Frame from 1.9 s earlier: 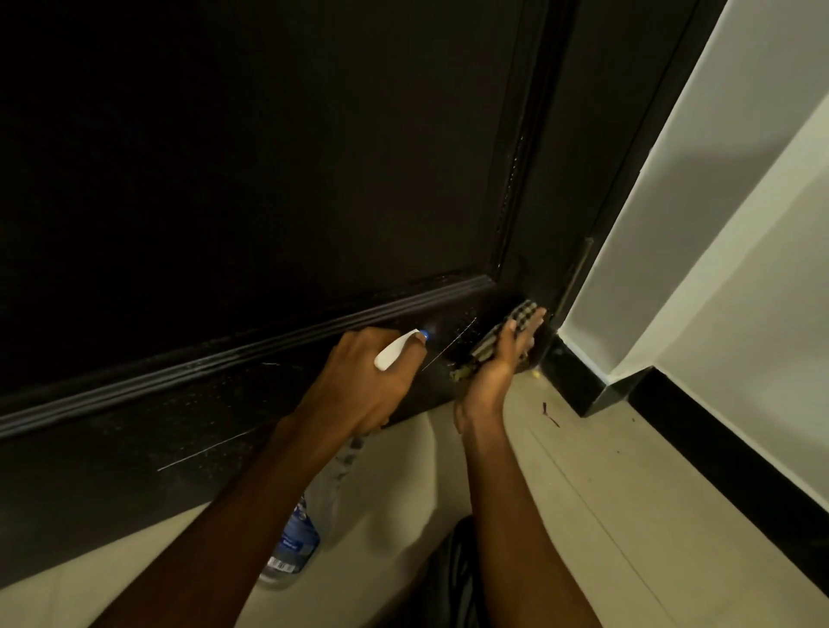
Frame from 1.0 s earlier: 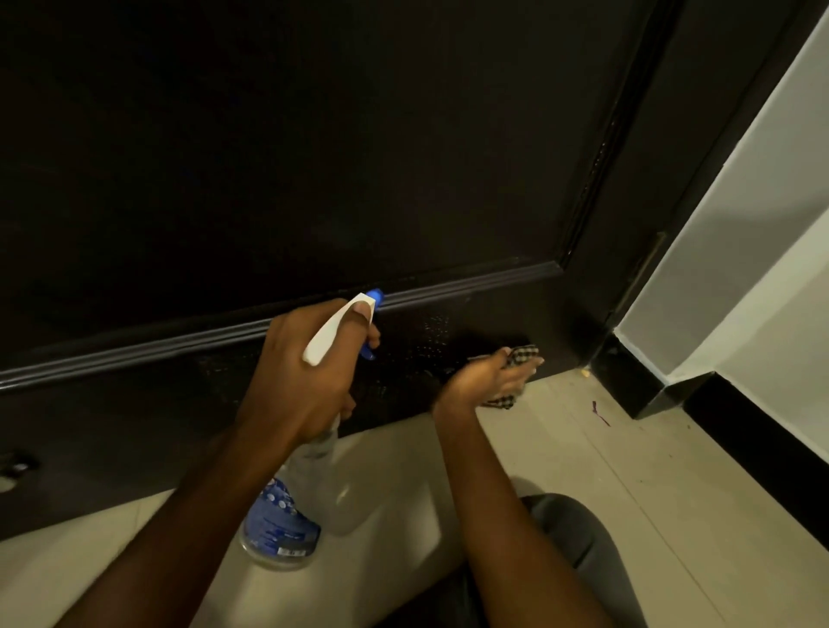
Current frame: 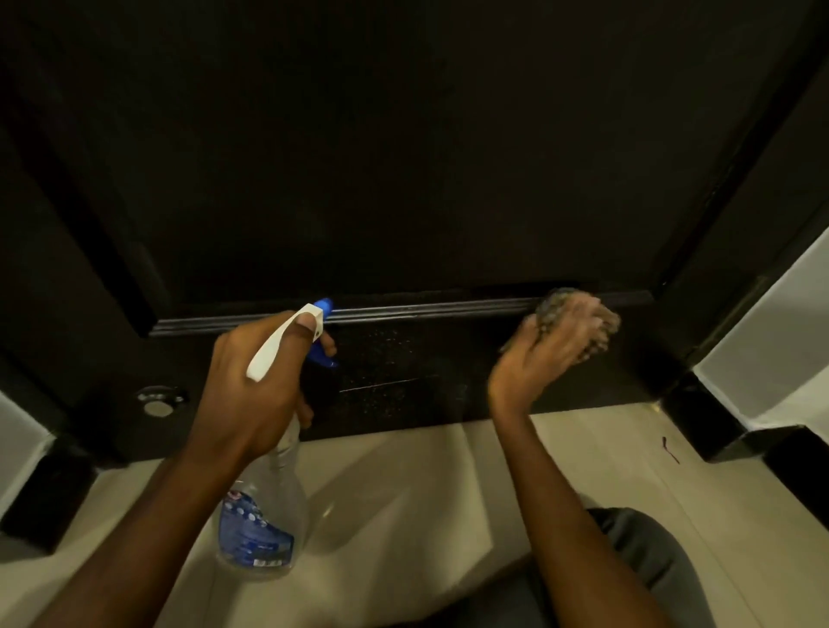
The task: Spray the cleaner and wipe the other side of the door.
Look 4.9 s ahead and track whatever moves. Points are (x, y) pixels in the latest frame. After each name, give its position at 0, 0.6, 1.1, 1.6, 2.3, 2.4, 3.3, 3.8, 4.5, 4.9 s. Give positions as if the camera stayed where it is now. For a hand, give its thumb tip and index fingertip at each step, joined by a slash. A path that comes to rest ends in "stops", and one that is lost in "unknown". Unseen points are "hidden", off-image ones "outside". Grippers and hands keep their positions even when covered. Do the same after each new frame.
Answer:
clear spray bottle with blue nozzle: (275, 447) (351, 474) (329, 460) (301, 461) (179, 476) (158, 473) (161, 459) (197, 436) (175, 438) (21, 438)
checkered cloth: (574, 324) (605, 314) (477, 396) (448, 403) (387, 331) (368, 325) (361, 330) (393, 307) (383, 299) (253, 267)
left hand: (304, 313)/(331, 341) (438, 362)/(432, 396) (377, 335)/(387, 366) (331, 337)/(350, 355) (189, 338)/(230, 353) (168, 333)/(206, 351) (164, 334)/(204, 350) (205, 292)/(244, 318) (169, 283)/(215, 310) outside/(68, 272)
right hand: (531, 317)/(574, 294) (554, 331)/(597, 286) (490, 415)/(451, 413) (475, 422)/(432, 420) (372, 375)/(336, 339) (342, 368)/(311, 327) (357, 365)/(315, 336) (384, 344)/(353, 311) (371, 341)/(338, 303) (265, 313)/(202, 281)

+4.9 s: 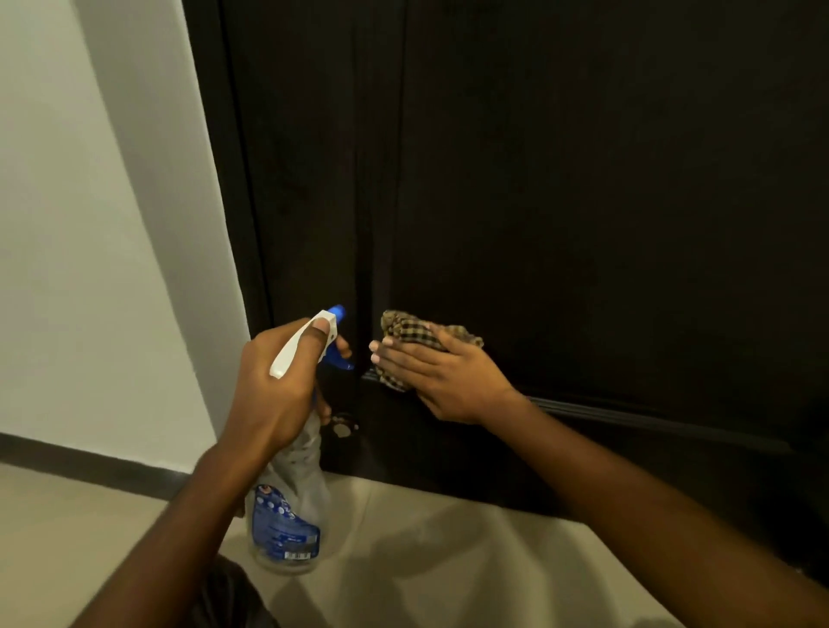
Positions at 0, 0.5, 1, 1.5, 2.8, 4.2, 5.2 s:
clear spray bottle with blue nozzle: (298, 447) (261, 385) (279, 326) (305, 362) (745, 96) hidden hidden
checkered cloth: (421, 343) (420, 277) (699, 70) (685, 242) outside hidden outside
left hand: (319, 317)/(344, 339) (287, 232)/(315, 268) (306, 146)/(343, 202) (355, 152)/(385, 220) outside unknown
right hand: (420, 381)/(383, 346) (416, 326)/(372, 287) (607, 75)/outside (631, 256)/(673, 201) outside unknown

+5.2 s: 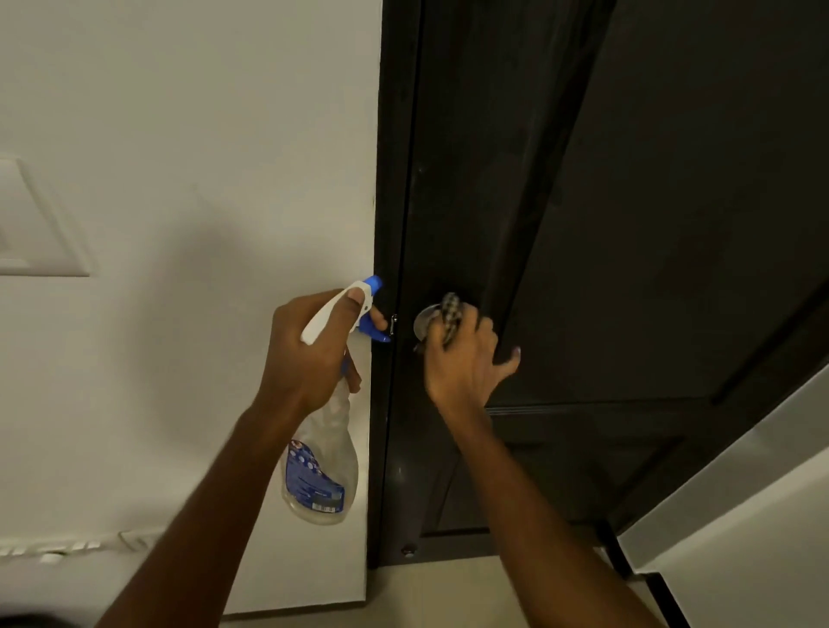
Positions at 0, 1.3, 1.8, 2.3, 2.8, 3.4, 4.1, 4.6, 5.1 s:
clear spray bottle with blue nozzle: (329, 412) (310, 396) stops
checkered cloth: (447, 319) (440, 343) (441, 319) (458, 313) (446, 337) (437, 322) (437, 322) (460, 351) (442, 321)
left hand: (353, 288)/(374, 309) (349, 280)/(350, 304) (344, 277)/(349, 303) (350, 284)/(353, 305) (347, 281)/(351, 304) (341, 283)/(344, 305) (342, 285)/(348, 306) (349, 280)/(355, 300) (345, 282)/(357, 303)
right hand: (440, 321)/(457, 313) (470, 337)/(431, 329) (407, 356)/(412, 327) (445, 295)/(454, 300) (482, 310)/(463, 308) (404, 342)/(415, 316) (396, 341)/(411, 314) (490, 324)/(469, 323) (432, 314)/(457, 306)

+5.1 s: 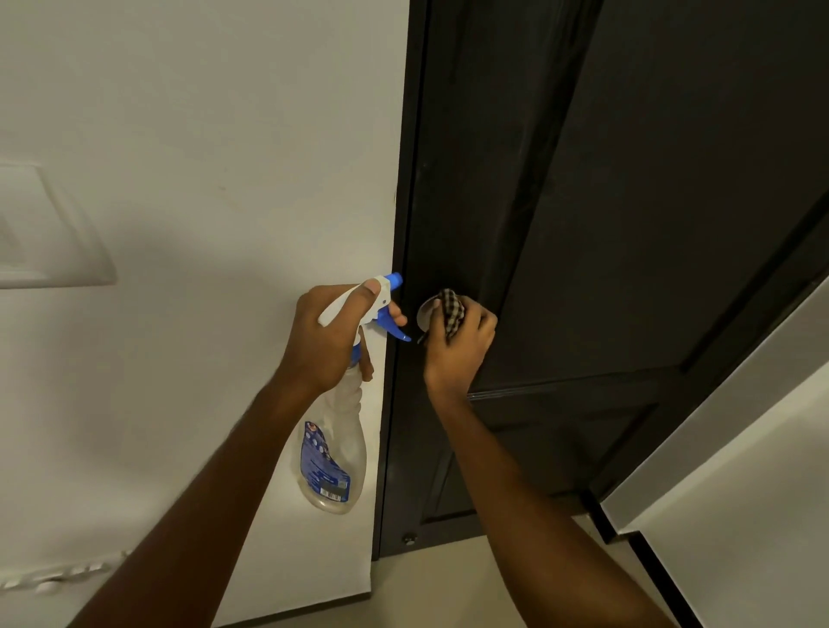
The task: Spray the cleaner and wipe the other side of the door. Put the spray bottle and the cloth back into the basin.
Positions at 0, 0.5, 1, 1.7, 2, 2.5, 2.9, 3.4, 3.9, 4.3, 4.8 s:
clear spray bottle with blue nozzle: (342, 401) (341, 446) (299, 491) (242, 463) (245, 475) (263, 449) (272, 446) (279, 436) (290, 435) (335, 433) (548, 550)
checkered cloth: (447, 315) (461, 407) (387, 431) (320, 406) (322, 416) (334, 392) (345, 393) (345, 382) (359, 388) (408, 401) (641, 571)
dark wooden door with silver knob: (589, 249) (589, 249) (589, 249) (555, 242) (577, 262) (545, 235) (545, 237) (535, 237) (544, 259) stops
left hand: (365, 281)/(383, 301) (400, 352)/(390, 353) (360, 402)/(353, 385) (286, 381)/(280, 366) (288, 388)/(281, 375) (300, 366)/(290, 351) (315, 363)/(299, 349) (311, 346)/(295, 339) (330, 353)/(316, 343) (392, 371)/(377, 352) (632, 508)/(624, 493)
right hand: (437, 308)/(460, 299) (459, 378)/(451, 374) (406, 392)/(403, 377) (411, 321)/(433, 324) (416, 365)/(444, 341) (386, 317)/(418, 283) (387, 301)/(422, 279) (387, 296)/(415, 282) (391, 291)/(413, 285) (460, 346)/(424, 350) (654, 564)/(657, 538)

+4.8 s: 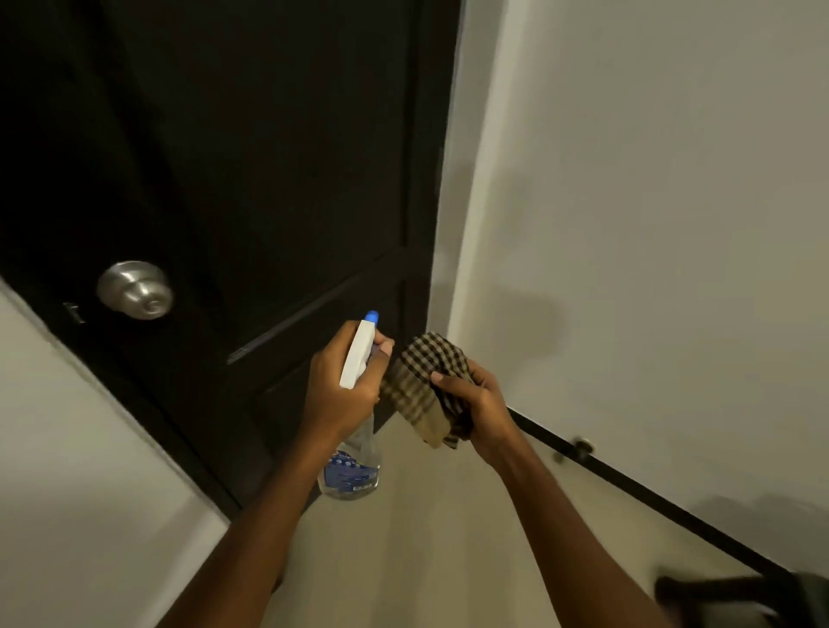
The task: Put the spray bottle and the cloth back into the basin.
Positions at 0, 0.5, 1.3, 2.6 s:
clear spray bottle with blue nozzle: (355, 414) (717, 480) outside outside
checkered cloth: (429, 387) (803, 518) outside outside
left hand: (392, 347)/(386, 341) (744, 451)/(753, 426) outside outside
right hand: (431, 376)/(431, 360) (813, 511)/(806, 499) outside outside

